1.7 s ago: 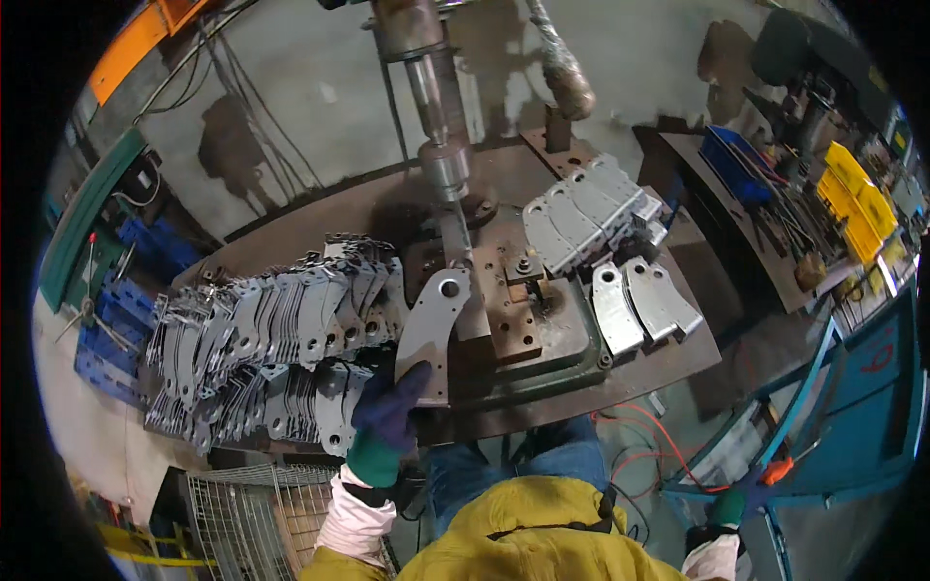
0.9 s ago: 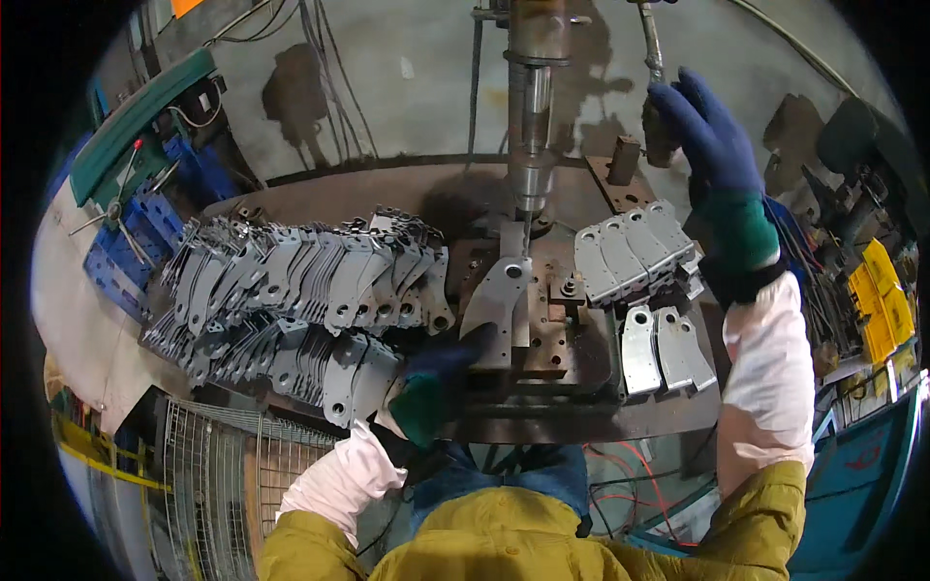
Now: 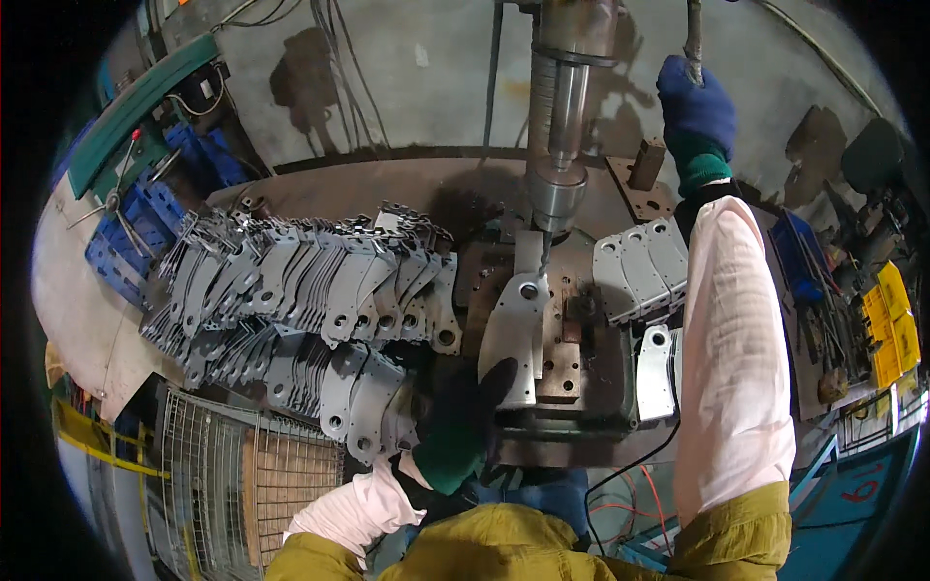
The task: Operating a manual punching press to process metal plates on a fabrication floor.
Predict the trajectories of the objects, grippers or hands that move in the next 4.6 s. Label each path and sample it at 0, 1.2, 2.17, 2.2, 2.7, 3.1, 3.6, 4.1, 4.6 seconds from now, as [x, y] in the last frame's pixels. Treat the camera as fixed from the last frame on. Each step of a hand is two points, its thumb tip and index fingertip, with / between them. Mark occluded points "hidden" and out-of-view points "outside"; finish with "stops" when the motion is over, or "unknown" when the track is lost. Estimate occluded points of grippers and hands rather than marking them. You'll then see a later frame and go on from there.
curved metal plate with holes: [511, 334] [511, 334] [519, 312] [517, 310] [520, 295] stops
press feed lever with wrapped grip: [695, 73] [702, 68] [714, 97] [713, 97] [705, 90] [699, 79] [697, 71] stops
left hand: [515, 384]/[497, 363] [509, 376]/[509, 371] [483, 326]/[490, 325] [480, 321]/[487, 320] [479, 321]/[496, 296] [478, 313]/[496, 296] [480, 310]/[487, 302] [479, 311]/[485, 304] [471, 312]/[476, 306]
right hand: [668, 59]/[677, 74] [674, 60]/[686, 70] [688, 90]/[691, 125] [685, 87]/[689, 123] [673, 83]/[687, 108] [668, 67]/[682, 90] [679, 78]/[674, 63] [679, 67]/[682, 65] [677, 70]/[678, 58]

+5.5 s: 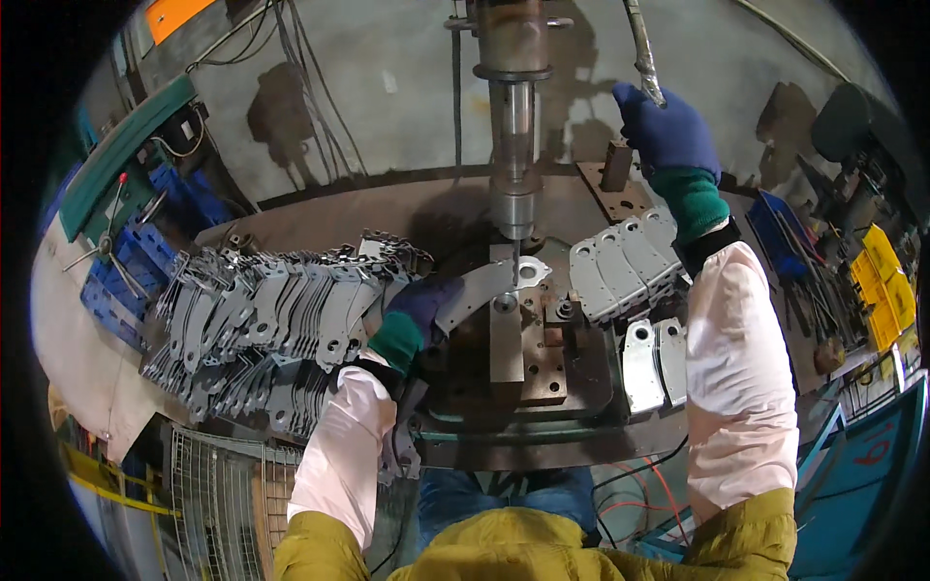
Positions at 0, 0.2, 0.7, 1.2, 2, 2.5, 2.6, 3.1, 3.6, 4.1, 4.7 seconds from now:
curved metal plate with holes: [487, 285] [489, 285] [488, 288] [486, 289] [484, 287] [483, 286] [485, 285] [440, 264] [486, 330] [506, 326] [500, 302]
press feed lever with wrapped grip: [652, 89] [652, 90] [642, 75] [641, 68] [641, 70] [636, 70] [639, 81] [642, 94] stops
left hand: [462, 303]/[460, 283] [460, 288]/[461, 285] [445, 324]/[459, 287] [443, 324]/[459, 288] unknown
right hand: [619, 84]/[634, 107] [617, 83]/[633, 102] [621, 77]/[625, 69] [612, 68]/[622, 73] [614, 52]/[622, 69] [609, 61]/[624, 72] [607, 73]/[624, 84] [635, 168]/[642, 140] [521, 404]/[524, 311] [551, 356]/[550, 277] [654, 121]/[681, 87]

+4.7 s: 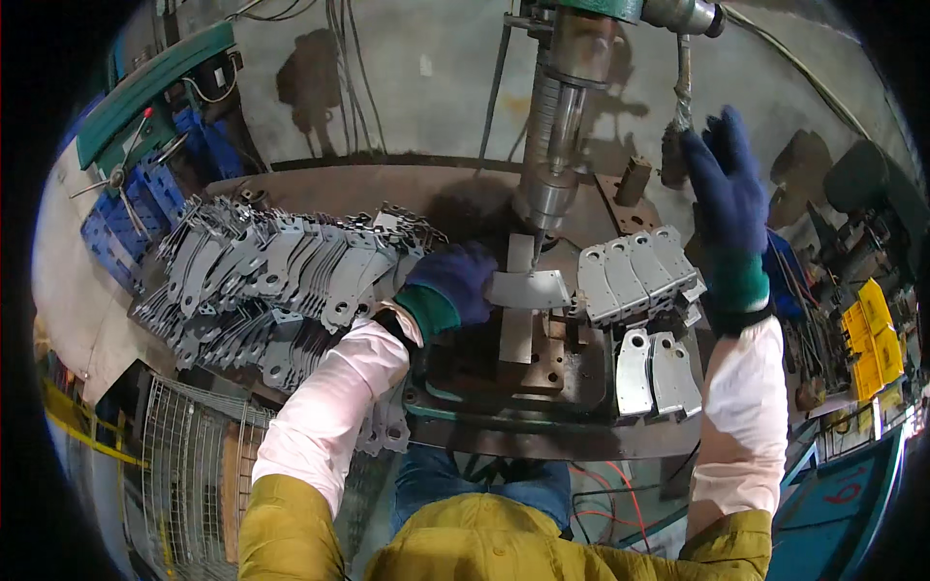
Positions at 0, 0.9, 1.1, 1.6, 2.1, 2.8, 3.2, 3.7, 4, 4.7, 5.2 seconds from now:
curved metal plate with holes: [511, 289] [517, 290] [515, 290] [514, 295] [514, 295] [514, 289] [490, 286] [489, 285] [488, 290] [485, 295] [480, 296]
press feed lever with wrapped grip: [682, 119] [689, 100] [686, 98] [688, 93] [688, 92] [683, 105] [691, 116] [684, 109] [680, 99] [681, 94] [677, 92]
left hand: [479, 309]/[490, 269] [478, 310]/[486, 281] [477, 311]/[483, 283] [479, 310]/[482, 286] [474, 314]/[480, 288] [478, 306]/[485, 281] [458, 297]/[471, 269] [458, 289]/[468, 272] [457, 294]/[463, 277] [450, 312]/[462, 276] [447, 308]/[455, 276]
right hand: [689, 144]/[716, 119] [659, 102]/[662, 116] [660, 101]/[663, 111] [664, 105]/[658, 87] [668, 76]/[663, 98] [657, 93]/[664, 113] [664, 110]/[664, 138] [661, 99]/[668, 119] [662, 86]/[667, 101] [665, 80]/[668, 94] [657, 78]/[662, 91]

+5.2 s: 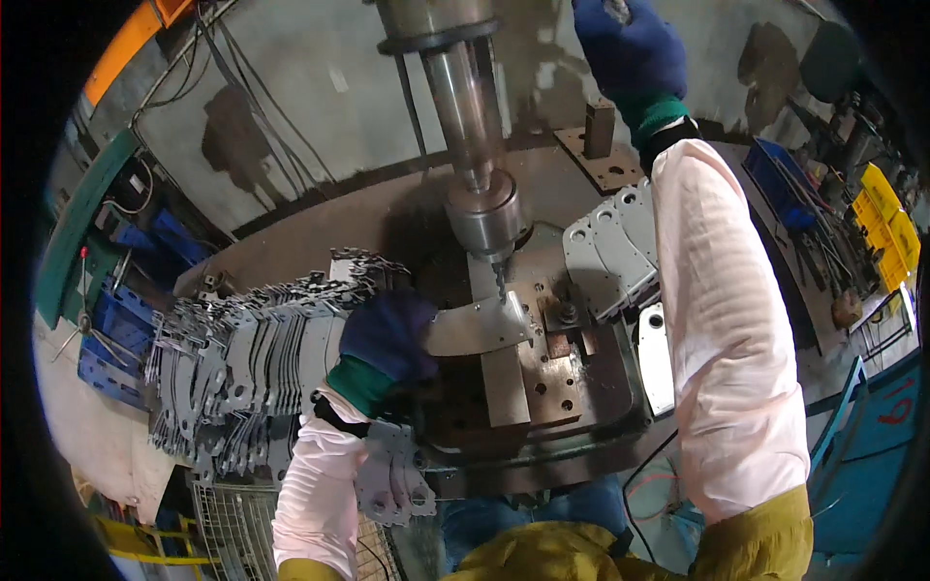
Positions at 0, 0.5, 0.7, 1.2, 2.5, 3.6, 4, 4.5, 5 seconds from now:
curved metal plate with holes: [459, 331] [464, 316] [461, 305] [470, 284] [467, 293] [453, 283] [451, 283] [452, 287] [452, 291]
press feed lever with wrapped grip: [618, 10] [614, 20] [625, 34] [634, 35] [627, 24] [637, 37] [631, 31] [617, 20] [628, 26]
left hand: [427, 357]/[424, 318] [433, 342]/[433, 312] [433, 335]/[433, 302] [437, 316]/[441, 279] [437, 320]/[436, 286] [422, 307]/[428, 273] [423, 309]/[428, 270] [419, 310]/[427, 273] [421, 304]/[426, 281]
right hand: [585, 0]/[597, 16] [594, 10]/[600, 30] [597, 35]/[608, 59] [600, 36]/[612, 56] [592, 5]/[601, 19] [602, 43]/[612, 77] [601, 37]/[617, 61] [584, 12]/[605, 22] [595, 6]/[601, 26]

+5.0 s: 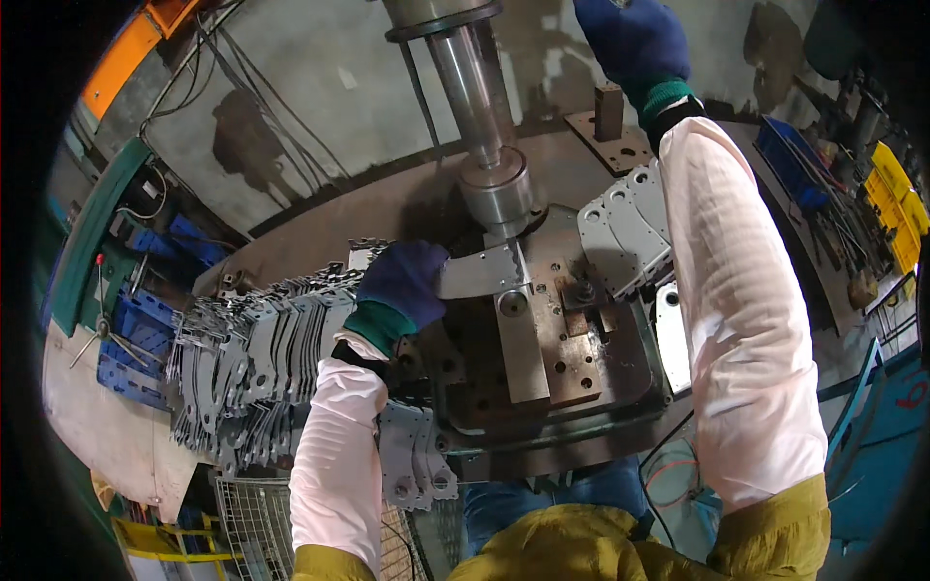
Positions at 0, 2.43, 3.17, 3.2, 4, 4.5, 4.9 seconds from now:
curved metal plate with holes: [466, 276] [357, 424] [372, 455] stops
press feed lever with wrapped grip: [623, 4] [651, 15] [659, 37] [663, 45] [652, 39] stops
curved metal plate with holes: hidden [724, 343] [724, 343] [724, 343] [738, 328] [731, 324] [720, 334]
left hand: [436, 289]/[441, 267] [366, 447]/[403, 441] [396, 522]/[393, 506] [395, 518]/[391, 504] [474, 525]/[479, 513] [579, 519]/[582, 511] [574, 524]/[594, 504]
right hand: outside/[597, 6] [603, 15]/[612, 36] [678, 100]/[644, 70] [696, 117]/[664, 86] [704, 365]/[728, 322] [705, 364]/[728, 335] [734, 338]/[743, 310]

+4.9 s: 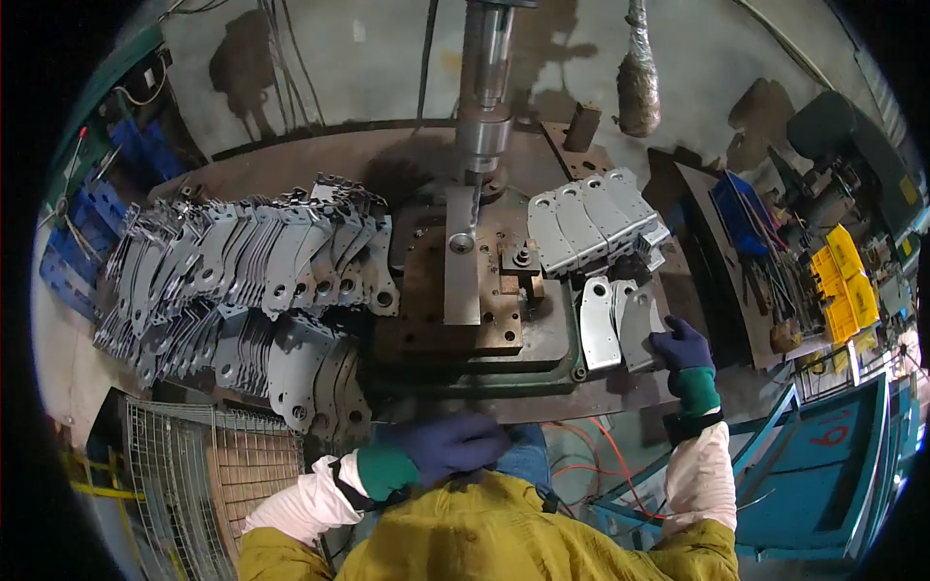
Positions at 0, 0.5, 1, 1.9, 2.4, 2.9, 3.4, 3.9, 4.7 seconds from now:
press feed lever with wrapped grip: [638, 65] [638, 65] [638, 65] [638, 65] [640, 46] [647, 42] [635, 29] [640, 24] [643, 26]
curved metal plate with holes: [641, 328] [645, 326] [651, 330] [463, 310] [434, 284] [455, 289] stops
left hand: [488, 468]/[509, 450] [516, 452]/[530, 441] [487, 461]/[510, 440] [463, 427]/[469, 390] [419, 329]/[421, 306] [461, 351]/[449, 321] [454, 324]/[445, 319] [462, 324]/[456, 317] [457, 346]/[443, 313]
right hand: [654, 340]/[666, 320] [633, 343]/[643, 341] [622, 363]/[651, 351] [539, 349]/[534, 285] [620, 55]/[627, 47] [611, 43]/[601, 50] [607, 28]/[612, 45] [603, 21]/[615, 33] [617, 4]/[613, 28]

